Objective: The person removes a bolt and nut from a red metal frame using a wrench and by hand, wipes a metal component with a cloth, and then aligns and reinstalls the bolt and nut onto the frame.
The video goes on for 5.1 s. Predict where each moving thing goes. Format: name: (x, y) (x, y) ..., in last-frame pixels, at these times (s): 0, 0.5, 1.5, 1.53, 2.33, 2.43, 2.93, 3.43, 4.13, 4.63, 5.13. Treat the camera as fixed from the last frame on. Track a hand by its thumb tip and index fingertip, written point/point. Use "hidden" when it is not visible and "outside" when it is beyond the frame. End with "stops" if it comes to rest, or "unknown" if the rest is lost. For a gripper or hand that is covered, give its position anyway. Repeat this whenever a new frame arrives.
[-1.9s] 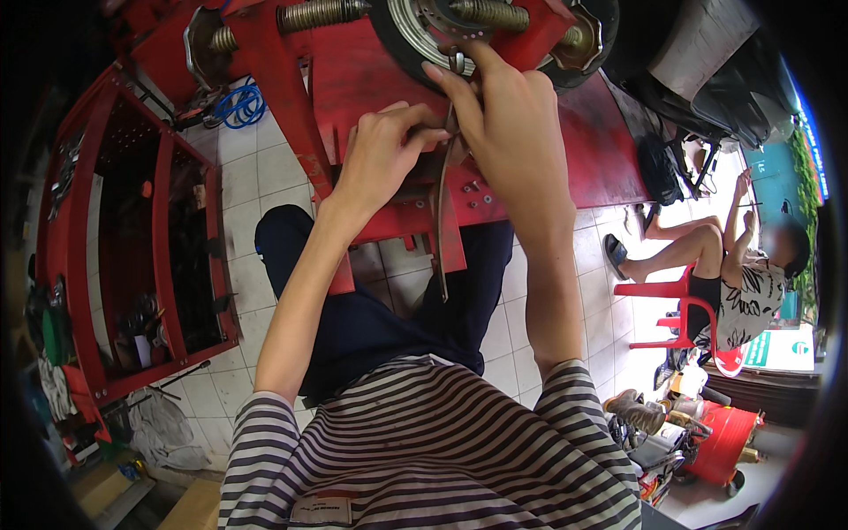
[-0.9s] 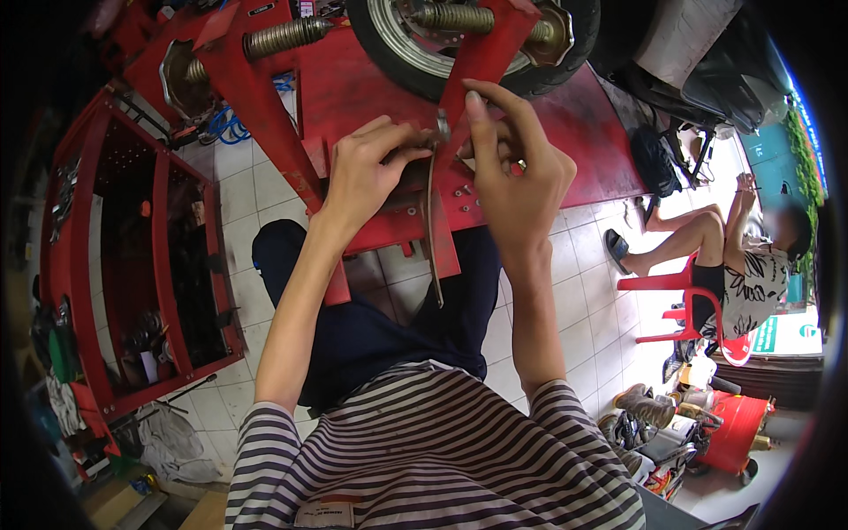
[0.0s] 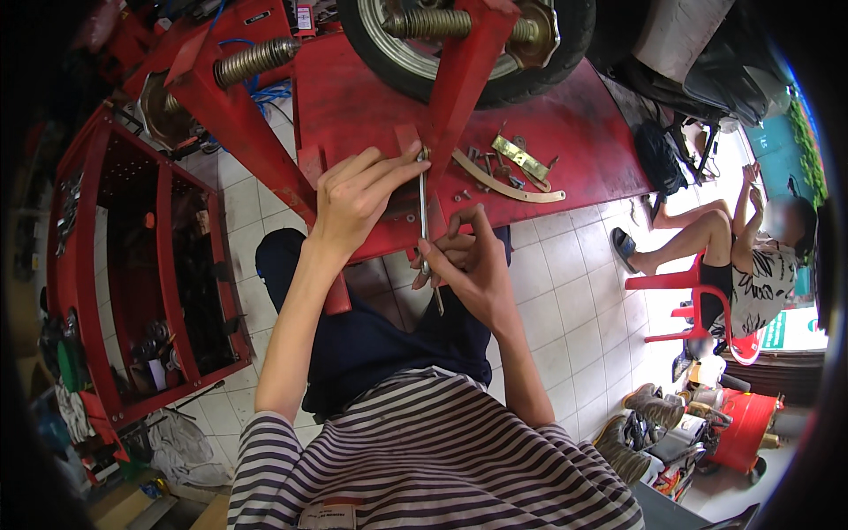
silver combination wrench: (423, 209) (421, 198) (411, 198) (411, 198) (422, 199) (422, 200) (399, 215) (423, 264) (511, 232) (493, 193) (486, 198)
left hand: (400, 172)/(416, 154) (424, 205)/(422, 203) (415, 196)/(415, 197) (415, 196)/(415, 196) (430, 198)/(424, 201) (429, 200)/(422, 200) (405, 215)/(406, 215) (433, 269)/(428, 260) (374, 277)/(356, 260) (354, 281)/(346, 278) (346, 282)/(334, 278)
right hand: (425, 246)/(448, 230) (420, 242)/(444, 226) (415, 349)/(397, 321) (412, 355)/(396, 329) (394, 408)/(388, 385) (393, 409)/(387, 387) (424, 335)/(426, 304) (441, 301)/(442, 290) (514, 246)/(505, 253) (510, 199)/(513, 194) (480, 203)/(484, 192)

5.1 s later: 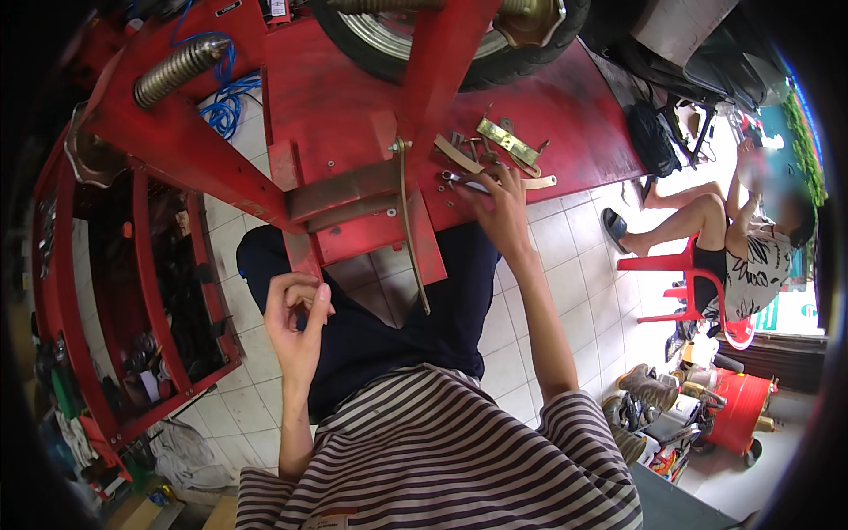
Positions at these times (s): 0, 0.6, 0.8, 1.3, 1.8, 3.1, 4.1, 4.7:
long silver bolt: hidden hidden hidden hidden hidden hidden (403, 274) (269, 263)
left hand: (325, 288)/(312, 284) (320, 287)/(311, 285) (322, 288)/(313, 286) (323, 288)/(315, 286) (333, 287)/(324, 283) (359, 303)/(353, 300) (409, 298)/(412, 292) (259, 276)/(280, 289)
right hand: (467, 192)/(471, 180) (493, 193)/(499, 180) (511, 187)/(519, 173) (517, 175)/(521, 165) (521, 172)/(526, 167) (496, 192)/(509, 195) (406, 276)/(405, 275) (417, 266)/(419, 251)

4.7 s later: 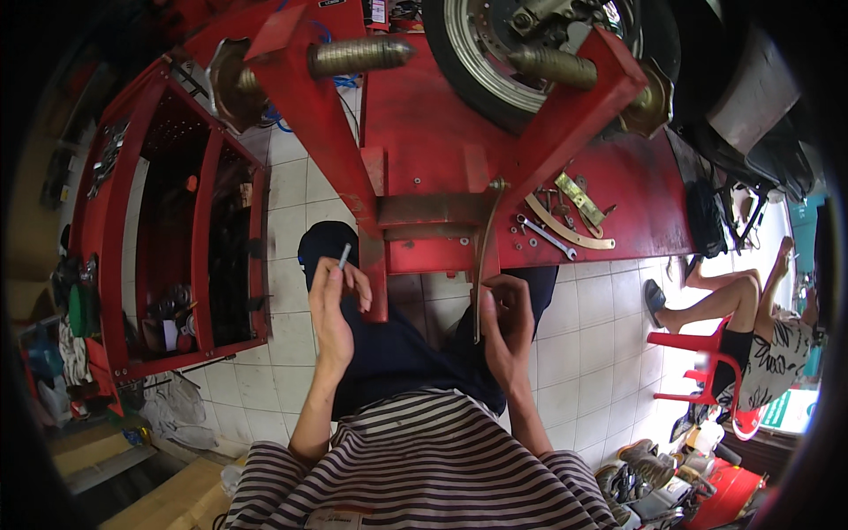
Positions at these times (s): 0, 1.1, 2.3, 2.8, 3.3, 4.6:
long silver bolt: (344, 257) (345, 193) hidden hidden hidden (368, 186)
left hand: (332, 266)/(348, 284) (331, 200)/(337, 208) (329, 192)/(328, 199) (323, 186)/(343, 202) (333, 190)/(346, 187) (369, 218)/(339, 188)
right hand: (482, 295)/(486, 282) (541, 272)/(551, 265) (550, 285)/(558, 281) (542, 285)/(552, 280) (524, 287)/(536, 281) (524, 283)/(537, 277)

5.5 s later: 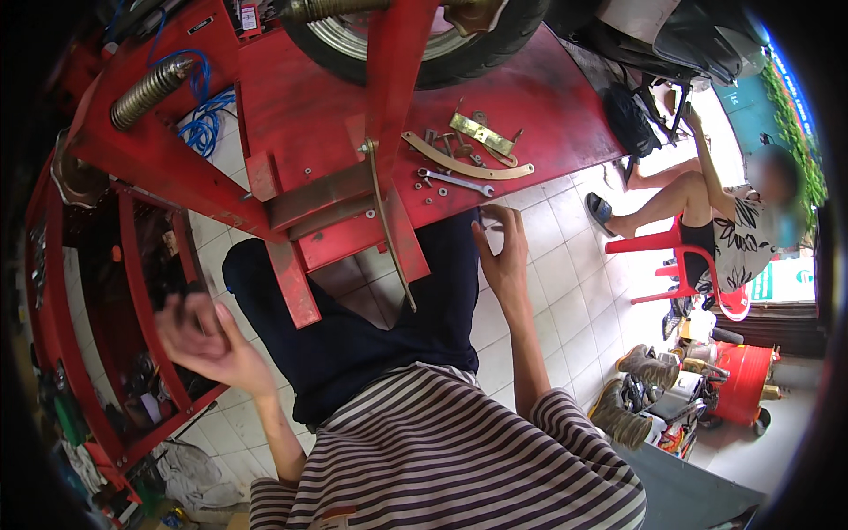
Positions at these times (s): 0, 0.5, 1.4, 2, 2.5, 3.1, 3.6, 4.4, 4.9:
curved brass strip with holes: (464, 168) (464, 168) (480, 166) (484, 305) (289, 330) (297, 325) (295, 329) (275, 324) (269, 293)
left hand: (211, 304)/(167, 301) (199, 298)/(156, 291) (206, 304)/(180, 300) (390, 320)/(412, 317) (240, 248)/(220, 216) (240, 236)/(226, 206) (235, 233)/(228, 207) (262, 209)/(231, 216) (259, 202)/(231, 217)
right hand: (478, 224)/(489, 205) (469, 174)/(474, 157) (489, 169)/(489, 162) (575, 291)/(562, 270) (386, 296)/(384, 287) (356, 337)/(349, 337) (349, 356)/(331, 346) (329, 339)/(311, 329) (341, 322)/(314, 311)

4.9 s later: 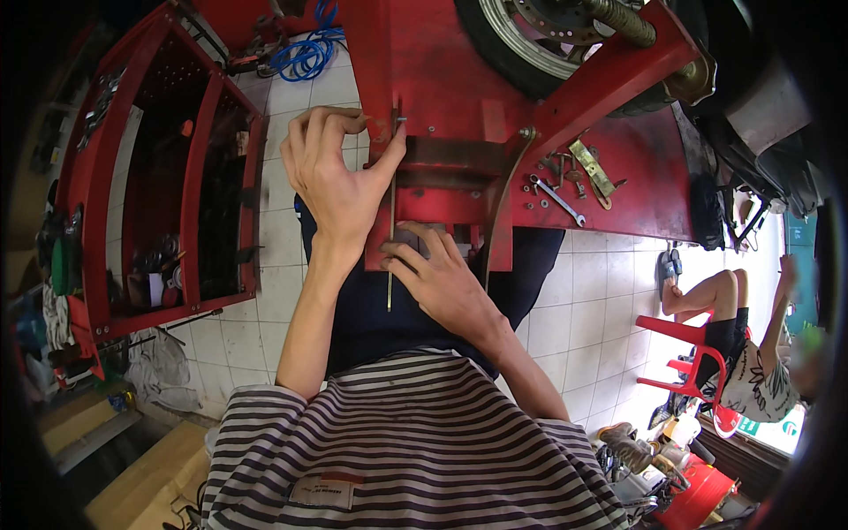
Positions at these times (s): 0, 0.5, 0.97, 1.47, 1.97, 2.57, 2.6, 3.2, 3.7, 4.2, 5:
long silver bolt: (400, 119) (400, 118) (397, 119) (396, 122) (395, 125) (394, 118) (392, 119) (391, 111) (392, 102) (377, 119) (376, 120)
left hand: (396, 132)/(365, 132) (396, 133)/(361, 131) (395, 132)/(359, 132) (396, 134)/(360, 136) (391, 138)/(358, 141) (394, 131)/(357, 136) (393, 131)/(356, 136) (390, 125)/(356, 127) (390, 117)/(354, 120) (384, 124)/(346, 132) (384, 132)/(352, 128)
right hand: (412, 281)/(391, 260) (514, 270)/(514, 264) (577, 268)/(589, 260) (569, 255)/(586, 244) (564, 263)/(577, 258) (588, 217)/(601, 224) (588, 216)/(600, 223) (589, 222)/(595, 226) (619, 177)/(632, 174) (562, 165)/(570, 152) (551, 206)/(552, 196)

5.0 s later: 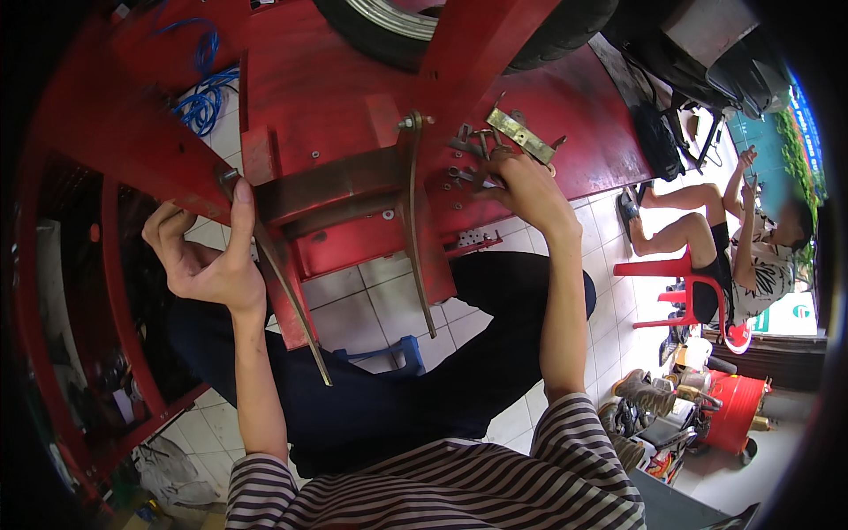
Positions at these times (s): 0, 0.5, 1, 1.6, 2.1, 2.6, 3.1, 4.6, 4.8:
long silver bolt: (231, 176) (228, 173) (228, 174) (249, 169) (255, 163) (258, 169) (257, 168) (243, 168) (239, 169)
small silver washer: hidden hidden hidden hidden (281, 171) (268, 167) (260, 169) (234, 173) (234, 173)
left hand: (244, 188)/(205, 198) (234, 188)/(203, 193) (241, 188)/(203, 195) (259, 185)/(215, 206) (260, 182)/(221, 205) (259, 189)/(219, 209) (261, 192)/(221, 210) (245, 181)/(211, 190) (250, 180)/(209, 199)
right hand: (485, 197)/(483, 184) (486, 195)/(485, 182) (487, 195)/(485, 177) (496, 212)/(494, 200) (274, 185)/(275, 181) (259, 168)/(264, 165) (259, 186)/(270, 162) (569, 151)/(591, 148) (495, 168)/(508, 146)

